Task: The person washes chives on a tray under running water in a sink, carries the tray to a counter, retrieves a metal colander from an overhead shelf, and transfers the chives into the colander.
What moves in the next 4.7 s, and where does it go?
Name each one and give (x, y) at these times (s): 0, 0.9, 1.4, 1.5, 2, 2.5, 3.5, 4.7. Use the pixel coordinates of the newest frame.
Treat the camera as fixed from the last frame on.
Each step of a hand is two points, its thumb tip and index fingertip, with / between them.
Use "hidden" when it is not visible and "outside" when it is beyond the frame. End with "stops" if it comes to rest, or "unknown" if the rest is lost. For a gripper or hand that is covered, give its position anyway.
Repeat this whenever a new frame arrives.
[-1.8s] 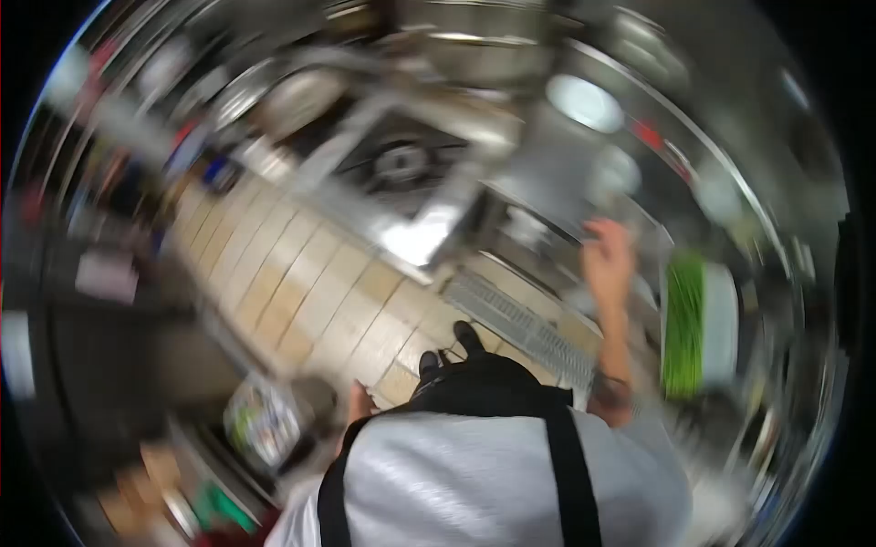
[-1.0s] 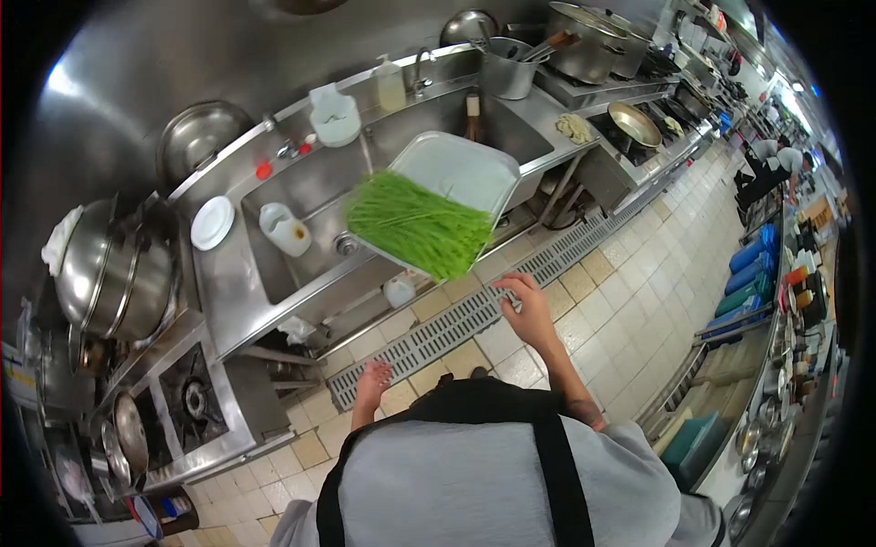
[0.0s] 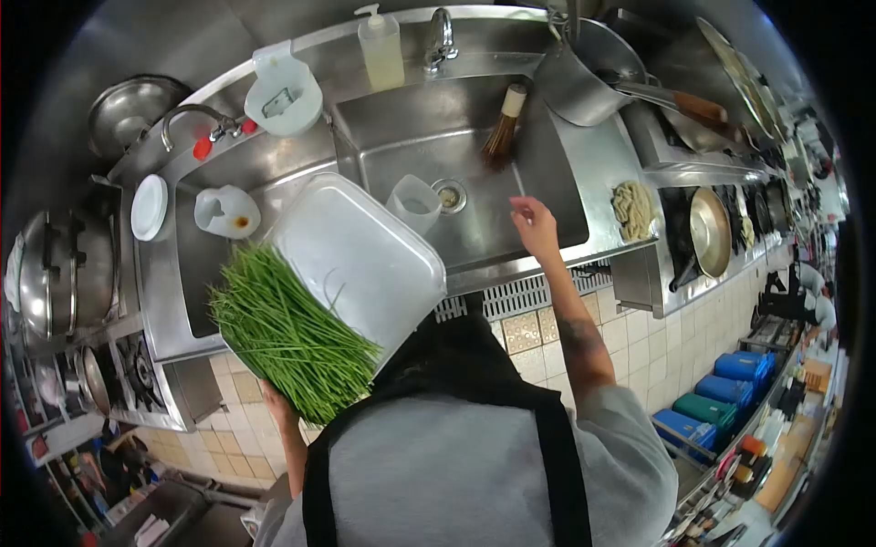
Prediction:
rectangular metal tray: (338, 287) (324, 307) (347, 266) (355, 256) (361, 244) (378, 210) (400, 186) (396, 182)
bunch of green chives: (292, 335) (303, 366) (311, 325) (317, 310) (311, 284) (332, 233) (351, 202) (380, 170)
translucent cut plastic jug: (413, 205) (416, 199) (497, 200) (516, 204) stops
left hand: (263, 379)/(275, 367) (302, 420)/(312, 414) (290, 376)/(304, 368) (287, 361)/(302, 355) (274, 331)/(287, 340) (281, 264)/(289, 278) (300, 224)/(308, 236) (299, 220)/(310, 234)
right hand: (515, 215)/(515, 201) (389, 209)/(391, 223) (499, 213)/(510, 209) (522, 215)/(530, 211) (476, 90)/(478, 95) (440, 52)/(442, 66) (418, 78)/(406, 79) (401, 122)/(396, 117)

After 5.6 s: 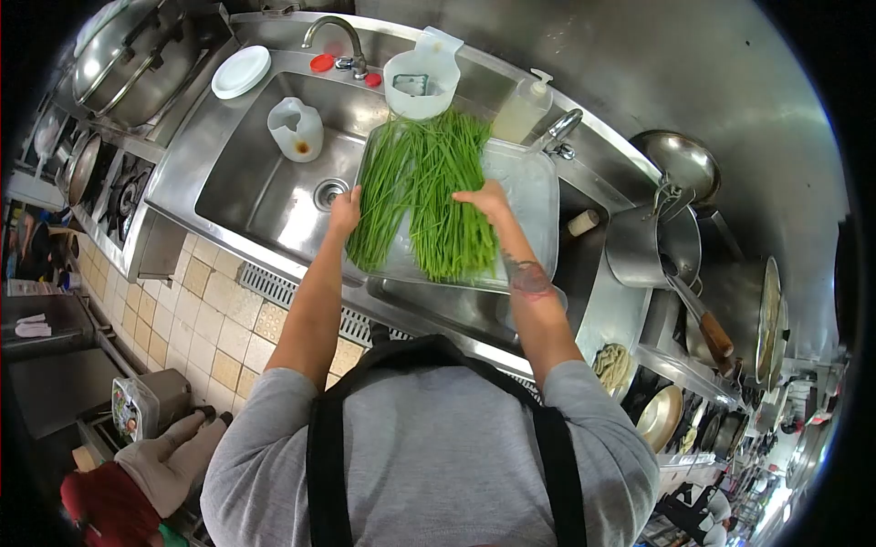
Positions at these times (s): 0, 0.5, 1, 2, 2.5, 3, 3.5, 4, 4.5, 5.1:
bunch of green chives: (431, 196) (438, 196) (437, 194) (442, 196) (445, 195) (441, 193) (441, 194) (450, 194) (460, 194) (466, 193)
right hand: (457, 195)/(472, 185) (474, 188)/(501, 171) (473, 200)/(491, 176) (504, 165)/(493, 166) (397, 209)/(403, 181) (440, 233)/(433, 203) (457, 228)/(450, 200) (375, 242)/(371, 206) (373, 220)/(368, 187) (405, 211)/(407, 199)

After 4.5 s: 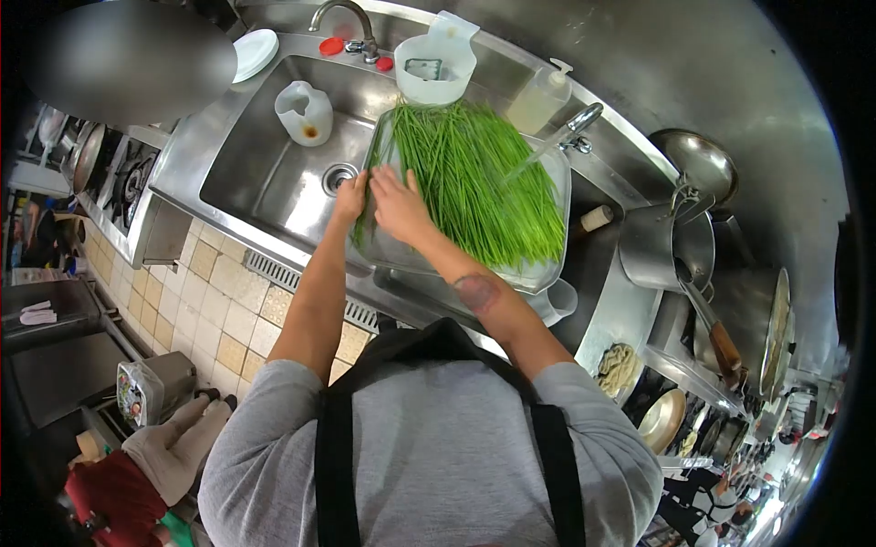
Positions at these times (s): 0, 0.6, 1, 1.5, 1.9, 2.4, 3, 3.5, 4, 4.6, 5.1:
bunch of green chives: (472, 185) (479, 184) (472, 185) (478, 187) (471, 185) (461, 188) (455, 191) (455, 188) (467, 189) (470, 186) (459, 192)
right hand: (382, 209)/(377, 175) (415, 201)/(417, 188) (374, 236)/(369, 219) (413, 216)/(419, 181) (419, 217)/(420, 180) (511, 163)/(535, 149) (475, 181)/(494, 153) (443, 209)/(446, 174) (414, 220)/(414, 186) (410, 221)/(409, 181) (487, 164)/(496, 145)

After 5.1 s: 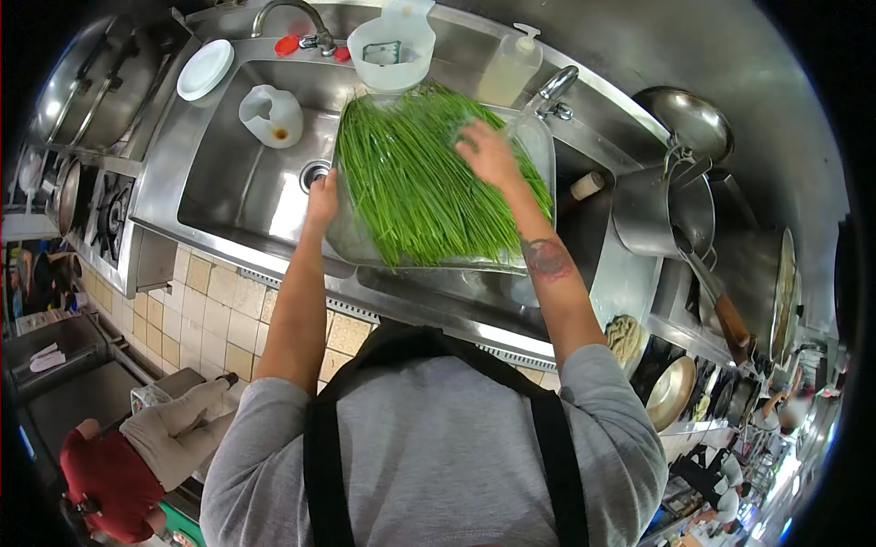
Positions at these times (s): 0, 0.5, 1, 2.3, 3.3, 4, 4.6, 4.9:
bunch of green chives: (434, 178) (436, 179) (440, 178) (438, 181) (435, 179) (404, 181) stops
right hand: (458, 145)/(467, 123) (479, 133)/(464, 135) (581, 116)/(591, 108) (514, 154)/(517, 151) (519, 146)/(532, 142) (427, 175)/(450, 164) (405, 161)/(429, 142) (410, 171)/(453, 162)

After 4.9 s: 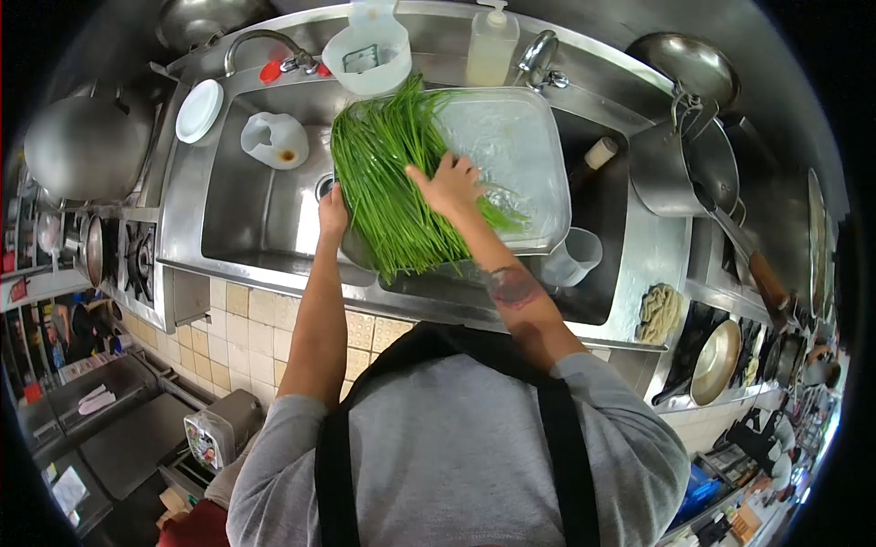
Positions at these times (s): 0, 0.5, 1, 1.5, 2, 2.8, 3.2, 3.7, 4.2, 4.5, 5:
rectangular metal tray: (454, 178) (454, 179) (452, 176) (457, 175) (458, 176) (426, 194) (426, 188) (448, 182) (455, 172) (456, 179) (450, 207)
bunch of green chives: (404, 182) (408, 182) (409, 182) (394, 180) (379, 182) (377, 187) (395, 182) (423, 170) (438, 176) (436, 179) (388, 237)
left hand: (335, 185)/(343, 197) (336, 184)/(347, 195) (336, 184)/(346, 195) (334, 183)/(346, 193) (336, 184)/(345, 192) (341, 182)/(340, 197) (366, 177)/(355, 195) (394, 160)/(379, 175) (417, 161)/(395, 183) (404, 172)/(387, 189) (345, 245)/(354, 254)
right hand: (408, 172)/(451, 154) (527, 139)/(543, 143) (512, 148)/(520, 151) (385, 181)/(432, 159) (362, 207)/(408, 168) (355, 213)/(401, 175) (373, 212)/(411, 171) (400, 198)/(436, 157) (410, 201)/(439, 158) (408, 211)/(438, 160) (390, 254)/(404, 208)

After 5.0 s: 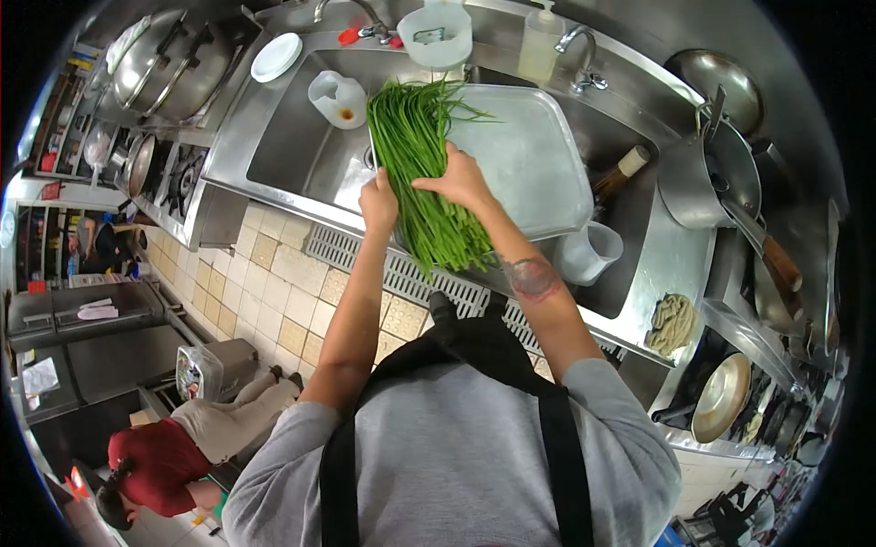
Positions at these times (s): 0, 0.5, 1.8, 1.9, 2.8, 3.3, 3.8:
rectangular metal tray: (483, 167) (453, 187) (419, 196) stops
bunch of green chives: (422, 171) (402, 209) (369, 225) (372, 226) (385, 213) (383, 210) (386, 205)
left hand: (381, 168)/(387, 184) (342, 233)/(359, 241) (376, 228)/(371, 227) (382, 227)/(374, 224) (372, 245)/(360, 232) (379, 239)/(358, 236) (372, 241)/(364, 227)
right hand: (419, 182)/(440, 149) (430, 161)/(433, 137) (379, 239)/(376, 209) (383, 241)/(376, 202) (419, 162)/(411, 145) (426, 212)/(433, 163) (427, 163)/(424, 139)

